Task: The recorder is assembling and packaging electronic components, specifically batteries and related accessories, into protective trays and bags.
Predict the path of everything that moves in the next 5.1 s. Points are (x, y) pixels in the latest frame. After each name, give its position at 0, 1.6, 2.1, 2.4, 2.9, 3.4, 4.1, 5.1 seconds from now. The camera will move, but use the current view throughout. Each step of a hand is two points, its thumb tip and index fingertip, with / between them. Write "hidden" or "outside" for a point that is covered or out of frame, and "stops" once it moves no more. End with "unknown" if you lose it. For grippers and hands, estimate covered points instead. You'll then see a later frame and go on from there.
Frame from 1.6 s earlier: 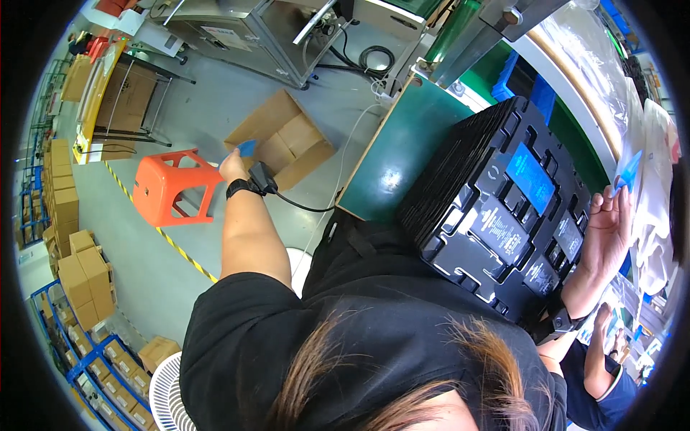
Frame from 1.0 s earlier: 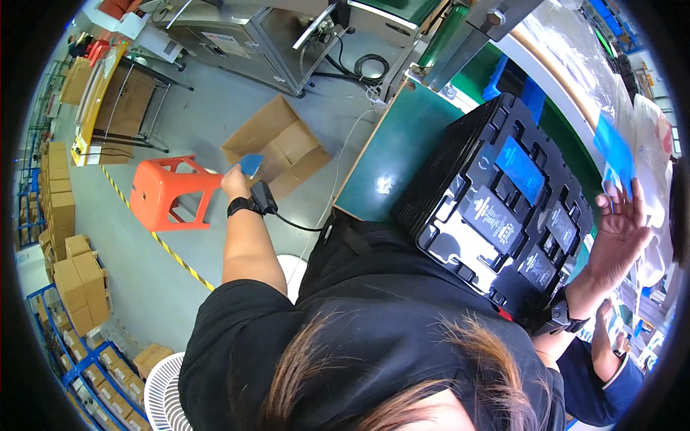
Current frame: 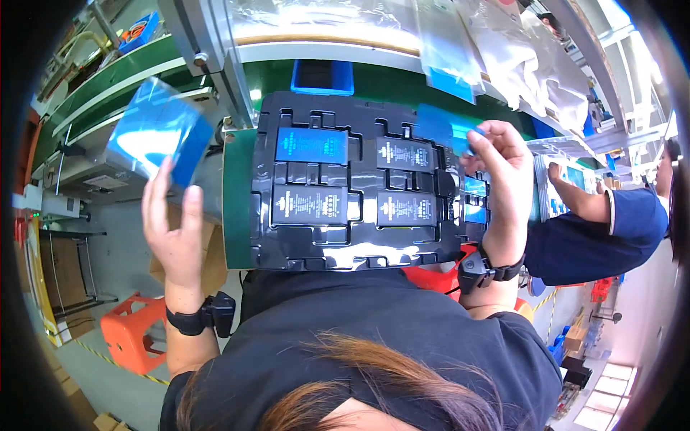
bundle of blue films with clear backing: (160, 134) hidden hidden (221, 124) (223, 125) (224, 126) (219, 131) (209, 181)
blue film strip: (445, 129) (405, 154) (405, 154) (405, 154) (404, 155) (403, 154) (402, 149) (403, 147)
right hand: (473, 135)/(476, 133) (428, 148)/(436, 150) (428, 147)/(436, 150) (428, 148)/(436, 151) (425, 149)/(433, 153) (434, 156)/(438, 142) (423, 174)/(422, 149) (430, 153)/(428, 143)

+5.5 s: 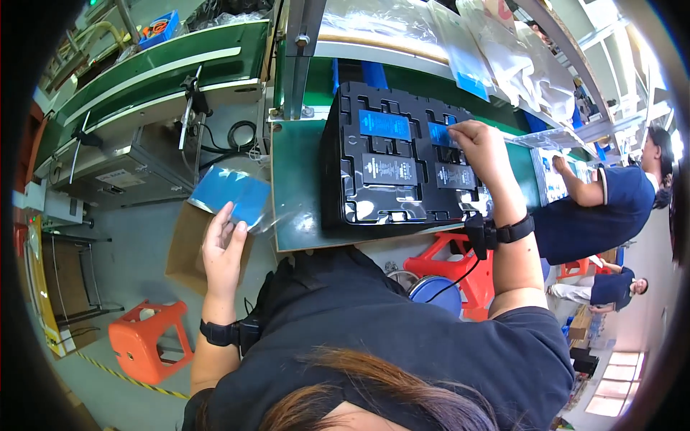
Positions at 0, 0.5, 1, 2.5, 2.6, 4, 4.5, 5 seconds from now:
bundle of blue films with clear backing: (231, 194) (234, 152) (233, 151) (250, 146) (250, 146) (240, 147) (181, 197) (166, 290)
left hand: (242, 225)/(231, 205) (243, 190)/(230, 166) (247, 183)/(233, 163) (253, 173)/(243, 153) (254, 173)/(243, 153) (247, 176)/(236, 158) (191, 218)/(184, 206) (171, 297)/(171, 293)
right hand: (453, 133)/(453, 131) (453, 130)/(459, 128) (446, 146)/(451, 108) unknown

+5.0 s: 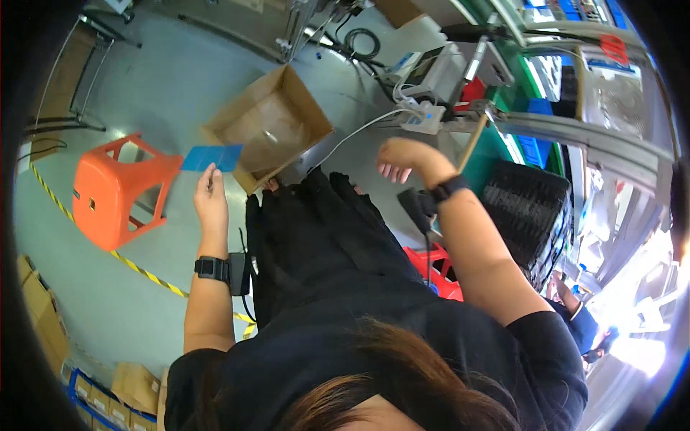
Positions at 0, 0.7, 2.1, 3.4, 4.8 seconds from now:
bundle of blue films with clear backing: (212, 158) (222, 269) (200, 185) (543, 291) (557, 238)
left hand: (218, 172)/(214, 164) (217, 271)/(220, 274) (193, 196)/(195, 189) (546, 293)/(551, 285) (556, 234)/(565, 225)
right hand: (379, 166)/(382, 175) (339, 130)/(339, 117) (291, 186)/(292, 178) (391, 308)/(387, 306) (545, 406)/(578, 390)

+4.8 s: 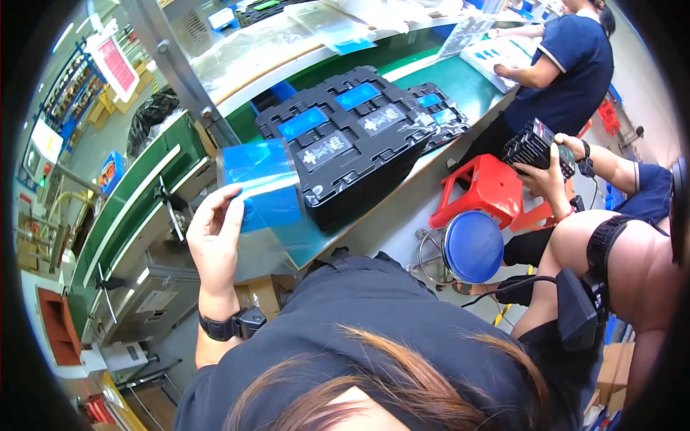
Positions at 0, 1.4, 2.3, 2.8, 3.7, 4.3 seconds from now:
bundle of blue films with clear backing: (260, 185) (279, 163) (316, 99) (393, 76) (427, 60) (441, 54)
stack of black retail boxes: (537, 149) (537, 149) (537, 149) (491, 51) (455, 91) (496, 51)
left hand: (240, 205)/(236, 188) (260, 192)/(257, 178) (284, 90)/(283, 81) (381, 73)/(387, 86) (413, 104)/(425, 106) (454, 70)/(463, 76)

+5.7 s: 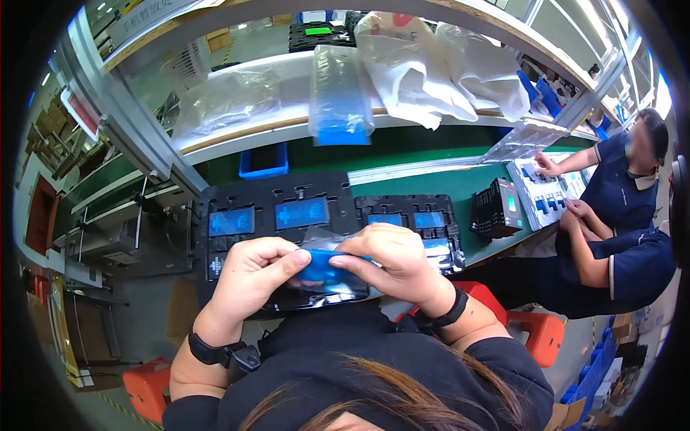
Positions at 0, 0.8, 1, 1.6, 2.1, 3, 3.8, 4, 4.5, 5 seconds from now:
bundle of blue films with clear backing: (321, 265) (216, 200) (220, 193) (219, 195) (227, 205) (195, 248) (184, 214) stops
blue film strip: hidden (304, 261) (305, 260) (308, 261) (301, 258) (262, 256) stops
blue film strip: hidden hidden hidden hidden hidden (231, 222) (235, 265) stops
left hand: (306, 257)/(312, 260) (165, 205)/(198, 194) (167, 206)/(199, 195) (165, 208)/(198, 197) (185, 213)/(206, 201) (153, 230)/(172, 237) (208, 254)/(184, 223) stops
right hand: (339, 265)/(345, 253) (308, 254)/(319, 250) (310, 256)/(321, 253) (312, 255)/(325, 252) (313, 253)/(317, 206) (254, 227)/(254, 221) (238, 258)/(249, 252) stops

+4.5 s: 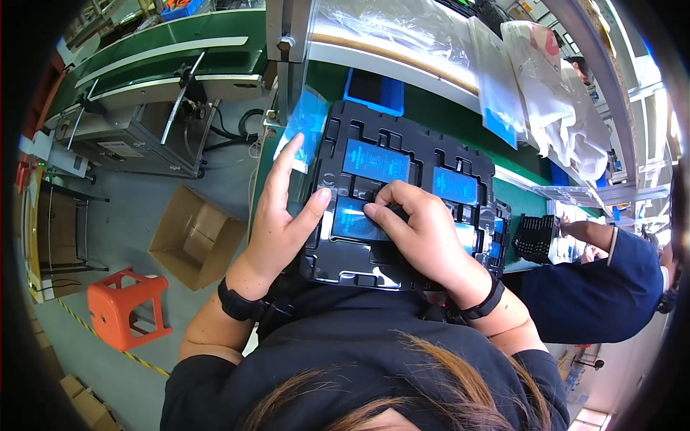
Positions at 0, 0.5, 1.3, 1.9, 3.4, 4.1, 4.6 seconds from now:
bundle of blue films with clear backing: (304, 127) (304, 127) (304, 130) (312, 122) (335, 105) (324, 106) (336, 110)
blue film strip: (455, 185) (455, 185) (455, 185) (455, 186) (532, 209) (478, 216) (481, 217)
blue film strip: (465, 236) (465, 236) (465, 236) (468, 239) (529, 240) (478, 244) (480, 244)
blue film strip: (359, 219) (358, 221) (360, 220) (362, 218) (485, 212) (434, 234) (438, 234)
black plastic tray with four batteries: (408, 197) (408, 197) (408, 197) (407, 205) (506, 214) (456, 224) (460, 225)
left hand: (324, 193)/(299, 138) (324, 193)/(299, 138) (325, 193)/(302, 142) (320, 181)/(304, 132) (335, 161)/(320, 110) (324, 161)/(310, 110) (332, 162)/(319, 113)
right hand: (372, 211)/(385, 209) (372, 213)/(384, 209) (383, 219)/(398, 206) (472, 241)/(490, 216) (540, 260)/(541, 248) (490, 255)/(497, 257) (491, 256)/(493, 260)

